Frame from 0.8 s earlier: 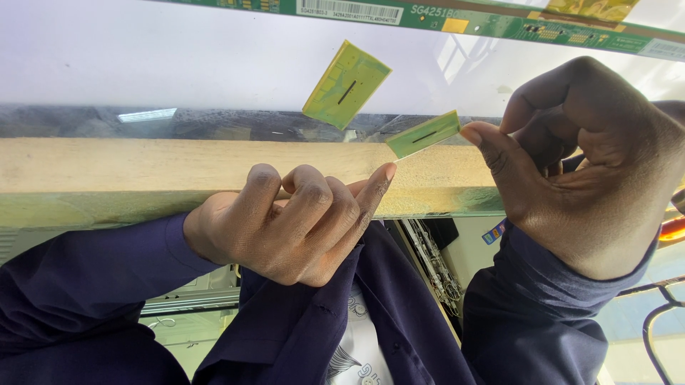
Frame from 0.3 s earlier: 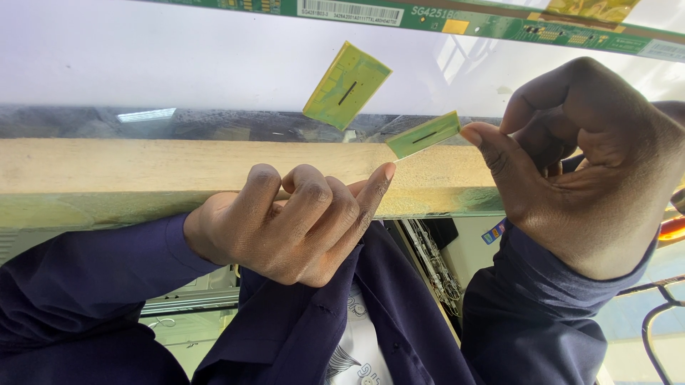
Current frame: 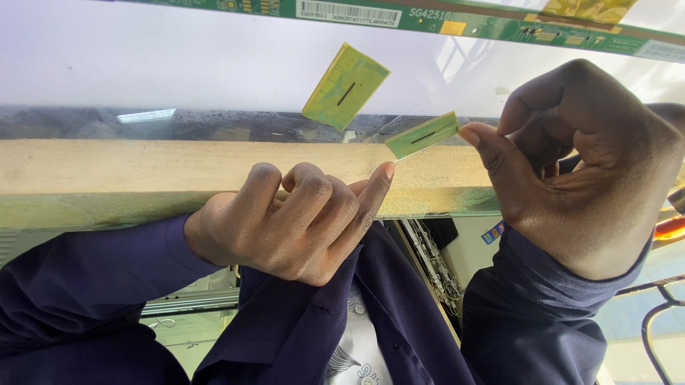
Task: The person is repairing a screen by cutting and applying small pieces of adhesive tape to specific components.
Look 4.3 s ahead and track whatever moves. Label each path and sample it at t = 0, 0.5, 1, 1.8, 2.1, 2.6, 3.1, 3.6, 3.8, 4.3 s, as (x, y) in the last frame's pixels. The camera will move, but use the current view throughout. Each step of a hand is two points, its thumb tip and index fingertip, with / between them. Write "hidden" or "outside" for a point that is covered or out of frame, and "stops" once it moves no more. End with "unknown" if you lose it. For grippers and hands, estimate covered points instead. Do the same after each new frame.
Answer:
thin strip of adhesive tape: (426, 148) (427, 148) (425, 148) (435, 144) (438, 145) (445, 143) (444, 142) (440, 144) (440, 144) (446, 141)
left hand: (383, 173)/(394, 160) (387, 172)/(395, 162) (382, 177)/(413, 168) (374, 167)/(414, 158) (374, 167)/(413, 161) (380, 168)/(414, 157) (378, 167)/(411, 159) (383, 165)/(406, 158) (384, 164)/(408, 159) (373, 170)/(414, 165)
right hand: (459, 111)/(506, 136) (459, 116)/(507, 137) (457, 116)/(506, 138) (452, 118)/(509, 130) (457, 124)/(512, 136) (440, 192)/(415, 172) (466, 184)/(424, 151) (488, 170)/(459, 137) (489, 165)/(470, 134) (501, 169)/(497, 139)

